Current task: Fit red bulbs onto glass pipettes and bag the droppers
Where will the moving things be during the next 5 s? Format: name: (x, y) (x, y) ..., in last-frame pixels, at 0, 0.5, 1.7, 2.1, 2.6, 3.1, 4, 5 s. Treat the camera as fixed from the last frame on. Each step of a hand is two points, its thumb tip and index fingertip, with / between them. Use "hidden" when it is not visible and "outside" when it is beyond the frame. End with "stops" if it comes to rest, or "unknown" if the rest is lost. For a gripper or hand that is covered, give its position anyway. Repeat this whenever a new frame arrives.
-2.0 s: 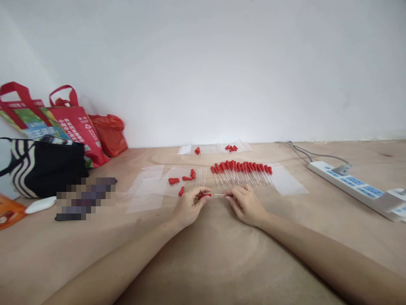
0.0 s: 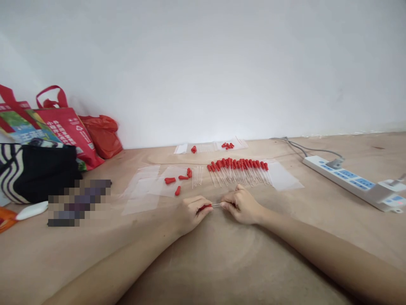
red rubber bulb: (206, 207) (208, 210) (204, 200) (211, 174) (205, 168) stops
red rubber bulb: (178, 191) (178, 191) (178, 191) (178, 191) (177, 187) (176, 187) (185, 184) (202, 195)
glass pipette: (218, 205) (218, 208) (216, 200) (219, 182) (208, 176) hidden hidden (207, 178)
glass pipette: hidden hidden hidden hidden hidden (200, 178) (207, 181) (214, 195)
left hand: (212, 208)/(213, 209) (213, 211)/(215, 212) (209, 202)/(210, 202) (191, 185)/(188, 182) (182, 186)/(183, 185) (182, 185)/(182, 180) (189, 186)/(190, 179) (204, 197)/(207, 195)
right hand: (223, 204)/(227, 212) (219, 205)/(227, 219) (218, 201)/(221, 207) (218, 184)/(217, 182) (208, 174)/(209, 171) (202, 174)/(205, 175) (212, 183)/(212, 184) (225, 199)/(220, 200)

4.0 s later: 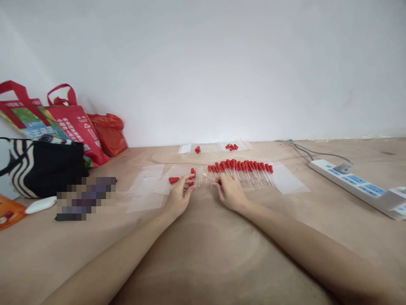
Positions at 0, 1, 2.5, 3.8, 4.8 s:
red rubber bulb: (190, 183) (207, 194) (211, 201) (211, 204) (205, 169)
glass pipette: (211, 181) (219, 196) (221, 200) (220, 203) (206, 177)
left hand: (194, 185)/(195, 178) (208, 196)/(212, 195) (211, 202)/(213, 204) (214, 205)/(215, 207) (186, 180)/(188, 177)
right hand: (216, 183)/(216, 184) (229, 200)/(224, 201) (227, 201)/(227, 206) (221, 202)/(225, 208) (207, 174)/(207, 171)

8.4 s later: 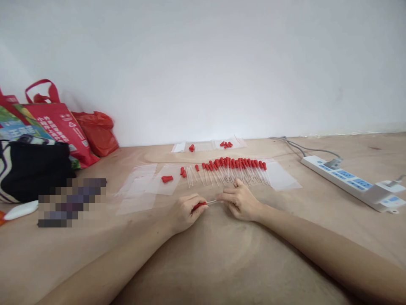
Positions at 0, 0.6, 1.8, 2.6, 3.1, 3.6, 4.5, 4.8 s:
red rubber bulb: (200, 204) (203, 207) (206, 165) stops
red rubber bulb: (167, 178) (167, 178) (169, 177) (177, 179) (201, 190) (202, 193) (205, 201) (207, 204)
glass pipette: (214, 202) (212, 207) (208, 175) hidden hidden hidden hidden hidden
glass pipette: hidden hidden hidden (204, 174) (220, 188) (214, 193) (215, 200) (215, 203)
left hand: (206, 206)/(207, 208) (207, 208)/(208, 211) (168, 179)/(172, 177) (178, 180)/(176, 182) (201, 192)/(206, 192) (203, 194)/(208, 195) (208, 203)/(210, 205) (209, 205)/(211, 208)
right hand: (226, 201)/(215, 201) (216, 203)/(217, 214) (203, 169)/(205, 168) (209, 173)/(209, 172) (229, 193)/(222, 192) (222, 196)/(217, 198) (222, 201)/(219, 205) (220, 202)/(220, 209)

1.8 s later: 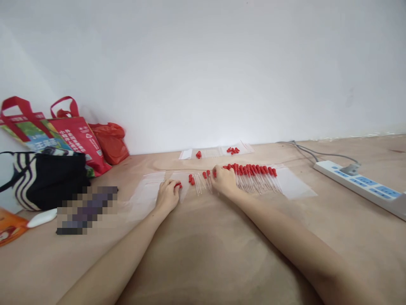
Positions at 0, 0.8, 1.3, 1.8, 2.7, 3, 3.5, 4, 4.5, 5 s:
red rubber bulb: (178, 184) (186, 186) (212, 198) (213, 201) (216, 210) (219, 213) (219, 176) (212, 170) hidden hidden
red rubber bulb: (178, 189) (178, 189) (178, 189) (178, 189) (178, 189) (178, 189) (178, 189) (185, 188) stops
glass pipette: hidden (213, 181) (230, 195) (224, 200) (225, 209) (226, 212) (227, 185) hidden hidden hidden
left hand: (177, 186)/(181, 184) (188, 187)/(185, 189) (211, 200)/(216, 200) (213, 202)/(218, 203) (219, 211)/(220, 213) (220, 214)/(221, 217) (194, 188)/(195, 178) (188, 189)/(187, 187) stops
right hand: (211, 175)/(214, 174) (218, 179)/(217, 178) (240, 200)/(232, 199) (232, 204)/(227, 206) (233, 209)/(230, 213) (231, 210)/(231, 217) (230, 189)/(229, 192) (213, 176)/(214, 174) (203, 180)/(207, 181) (204, 179)/(205, 182)

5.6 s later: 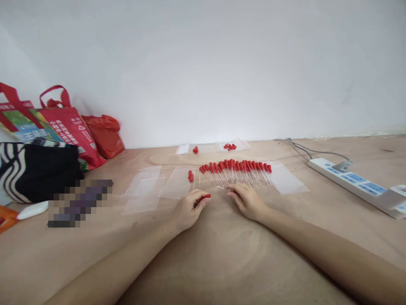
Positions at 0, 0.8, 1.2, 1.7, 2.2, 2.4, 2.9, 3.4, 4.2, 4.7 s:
red rubber bulb: (205, 197) (207, 205) (206, 203) (209, 207) (208, 208) (207, 202) (218, 163) hidden hidden hidden
red rubber bulb: (191, 178) (191, 178) (191, 178) (191, 178) (191, 178) (191, 178) (191, 178) (191, 178) (189, 179) (206, 195)
glass pipette: (224, 189) (217, 202) (218, 200) (218, 204) (217, 206) (215, 202) (222, 172) hidden hidden hidden
glass pipette: (199, 181) (199, 181) (199, 181) (199, 181) (199, 181) (199, 181) (199, 181) (199, 180) (217, 177) (223, 193)
left hand: (207, 199)/(210, 198) (211, 204)/(215, 208) (211, 205)/(214, 207) (212, 208)/(214, 213) (212, 209)/(213, 213) (211, 204)/(213, 207) (188, 185)/(186, 181) (191, 183)/(189, 181) (189, 182)/(191, 176) (210, 199)/(211, 198)
right hand: (230, 194)/(225, 191) (224, 201)/(217, 200) (224, 200)/(218, 200) (222, 202)/(221, 204) (219, 206)/(220, 210) (218, 205)/(219, 208) (222, 169)/(222, 167) (202, 175)/(205, 173) (224, 186)/(218, 177) (229, 196)/(224, 195)

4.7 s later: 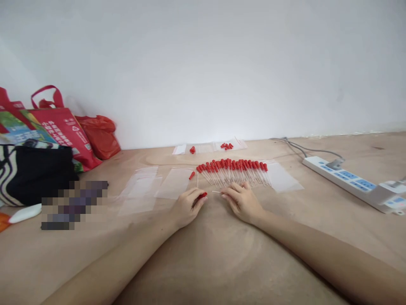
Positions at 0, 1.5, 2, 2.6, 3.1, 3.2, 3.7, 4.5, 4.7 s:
red rubber bulb: (202, 195) (206, 203) (204, 195) (203, 167) hidden hidden hidden hidden hidden
red rubber bulb: (192, 175) (192, 175) (192, 175) (192, 175) (191, 176) (189, 172) (189, 175) (204, 198) (203, 199)
glass pipette: (218, 192) (213, 202) (214, 198) (207, 175) hidden hidden hidden hidden hidden
glass pipette: (197, 181) (197, 181) (197, 181) (197, 181) (195, 181) (196, 178) (206, 177) (215, 195) (215, 196)
left hand: (206, 199)/(207, 197) (209, 204)/(210, 207) (201, 194)/(202, 187) (192, 191)/(191, 183) (191, 174)/(189, 171) (194, 173)/(191, 170) (194, 175)/(196, 173) (206, 198)/(210, 195) (206, 199)/(210, 197)
right hand: (225, 195)/(220, 194) (216, 205)/(216, 210) (218, 198)/(215, 201) (206, 172)/(206, 171) (197, 180)/(201, 174) (199, 181)/(201, 174) (212, 183)/(209, 177) (223, 199)/(217, 197) (222, 201)/(215, 200)

